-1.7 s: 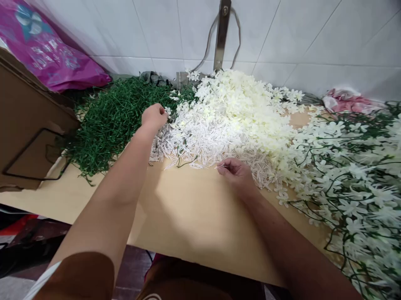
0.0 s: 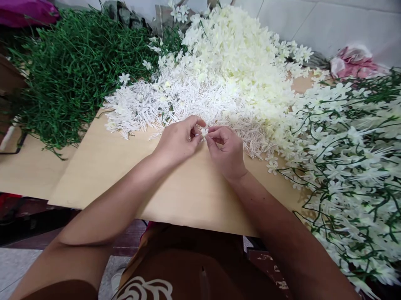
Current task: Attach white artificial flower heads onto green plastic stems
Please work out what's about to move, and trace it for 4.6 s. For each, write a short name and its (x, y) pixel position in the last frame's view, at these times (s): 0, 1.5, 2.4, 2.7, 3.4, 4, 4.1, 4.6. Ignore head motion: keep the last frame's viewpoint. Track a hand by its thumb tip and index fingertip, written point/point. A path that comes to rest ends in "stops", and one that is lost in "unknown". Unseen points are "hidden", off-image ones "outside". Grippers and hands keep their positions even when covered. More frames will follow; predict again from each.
green plastic stem: hidden (187, 148) (184, 151) (184, 151) (184, 150) (180, 163) (180, 162) (183, 162)
white flower head: (204, 133) (205, 139) (201, 142) (199, 145) (200, 147) (195, 149) (195, 146) (206, 163)
left hand: (199, 137)/(204, 128) (201, 144)/(196, 148) (200, 146)/(195, 150) (201, 147)/(194, 150) (202, 150)/(196, 154) (206, 146)/(192, 155) (206, 143)/(192, 153) (185, 145)/(184, 159)
right hand: (208, 138)/(208, 141) (205, 141)/(210, 140) (200, 143)/(206, 144) (196, 146)/(204, 148) (193, 150)/(203, 148) (189, 151)/(201, 150) (190, 148)/(202, 148) (214, 160)/(206, 170)

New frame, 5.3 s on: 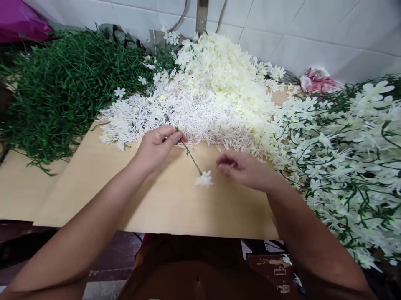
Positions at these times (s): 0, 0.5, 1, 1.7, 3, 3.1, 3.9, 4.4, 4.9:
green plastic stem: (188, 151) (188, 149) (189, 154) (193, 155) (193, 155) (193, 155) (190, 154) (181, 149) (196, 140)
white flower head: (204, 179) (172, 158) (198, 166) (202, 161) (202, 161) (202, 161) (202, 161) (185, 163) (188, 161)
white flower head: hidden hidden hidden (208, 121) (215, 128) (216, 126) (220, 136) (210, 134) (208, 138)
left hand: (183, 135)/(183, 144) (195, 138)/(189, 144) (195, 136)/(195, 139) (211, 125)/(212, 119) (215, 128)/(212, 128) (215, 128)/(213, 125) (193, 138)/(192, 135) (191, 134)/(189, 134) (203, 143)/(199, 144)
right hand: (215, 166)/(218, 165) (215, 119)/(214, 122) (208, 122)/(206, 124) (229, 119)/(227, 117) (218, 128)/(217, 130) (219, 127)/(219, 128) (216, 132)/(219, 135) (209, 135)/(211, 136) (206, 138)/(210, 140)

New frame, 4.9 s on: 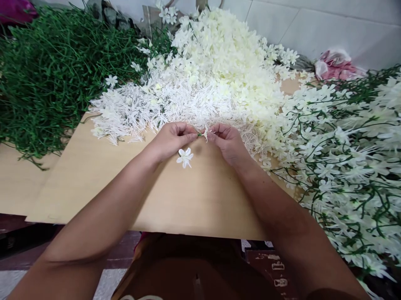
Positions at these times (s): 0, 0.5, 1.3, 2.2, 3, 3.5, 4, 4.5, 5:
green plastic stem: (193, 135) (184, 152) (184, 152) (189, 158) (185, 160) (197, 135) hidden hidden hidden
white flower head: (185, 157) (194, 161) (195, 155) (205, 165) (192, 171) (186, 161) hidden hidden hidden
white flower head: (206, 133) (203, 136) (203, 139) (204, 146) (203, 143) (222, 135) hidden hidden hidden
left hand: (200, 138)/(196, 139) (202, 137)/(196, 140) (201, 140)/(197, 141) (200, 145)/(196, 145) (203, 144)/(195, 152) (202, 125)/(198, 138) (197, 131)/(200, 140) (197, 136)/(201, 143) (192, 119)/(194, 111)
right hand: (204, 133)/(208, 135) (197, 140)/(206, 139) (197, 143)/(204, 141) (199, 150)/(209, 145) (196, 149)/(207, 145) (225, 133)/(234, 135) unknown

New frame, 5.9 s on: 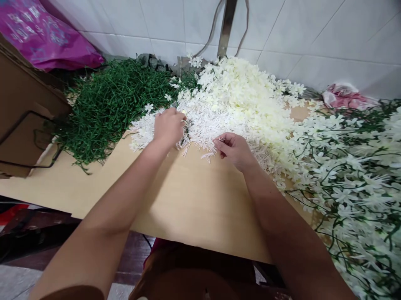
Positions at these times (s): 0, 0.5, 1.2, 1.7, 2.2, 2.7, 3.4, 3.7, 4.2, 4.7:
green plastic stem: hidden hidden hidden hidden hidden hidden (178, 116) (218, 145) (213, 163) (207, 164)
white flower head: hidden (178, 107) (205, 143) (207, 143) (207, 147) (208, 148) (215, 144) (226, 156) (217, 173) (210, 174)
left hand: (184, 125)/(187, 126) (178, 111)/(177, 111) (207, 143)/(204, 140) (205, 146)/(204, 142) (214, 150)/(206, 146) (173, 106)/(172, 105) (179, 107)/(178, 108) (213, 157)/(210, 153) (224, 154)/(219, 158) (220, 154)/(211, 157)
right hand: (210, 142)/(217, 145) (216, 140)/(216, 139) (211, 144)/(209, 147) (213, 143)/(211, 147) (209, 148)/(211, 148) (206, 148)/(206, 146) (212, 145)/(216, 143) (229, 156)/(227, 153) (217, 170)/(218, 172) (213, 170)/(212, 174)

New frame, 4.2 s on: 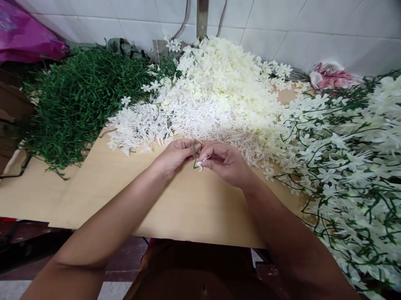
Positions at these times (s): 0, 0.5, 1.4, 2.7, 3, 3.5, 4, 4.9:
green plastic stem: (196, 155) (191, 157) (195, 158) (196, 160) (197, 161) (196, 162) (191, 164) (191, 163)
white flower head: (200, 165) (193, 167) (201, 154) (200, 154) (202, 153) (200, 155) (210, 160) (211, 159)
left hand: (207, 144)/(203, 149) (201, 144)/(195, 149) (202, 151)/(193, 161) (202, 152)/(196, 161) (205, 151)/(196, 163) (206, 152)/(194, 164) (196, 147)/(195, 155) (224, 126)/(223, 126)
right hand: (199, 162)/(200, 164) (196, 163)/(195, 167) (197, 157)/(205, 155) (194, 155)/(204, 156) (197, 154)/(206, 155) (193, 160)/(204, 156) (212, 133)/(207, 131) (236, 123)/(240, 122)

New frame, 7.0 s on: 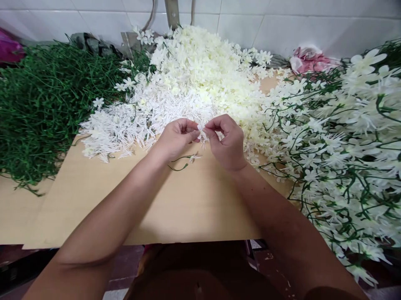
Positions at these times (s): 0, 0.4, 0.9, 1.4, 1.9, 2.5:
green plastic stem: (175, 163) (175, 163) (175, 163) (175, 163) (175, 163) (183, 160)
white flower head: (202, 132) (201, 134) (202, 133) (198, 128) (201, 136) (194, 140)
left hand: (203, 134)/(198, 131) (200, 135)/(197, 131) (200, 135)/(197, 130) (202, 129)/(195, 133) (183, 151)/(183, 151) (179, 160)/(180, 161)
right hand: (207, 128)/(208, 130) (206, 129)/(207, 133) (204, 129)/(209, 128) (195, 131)/(202, 126) (194, 136)/(202, 135) (195, 143)/(199, 141)

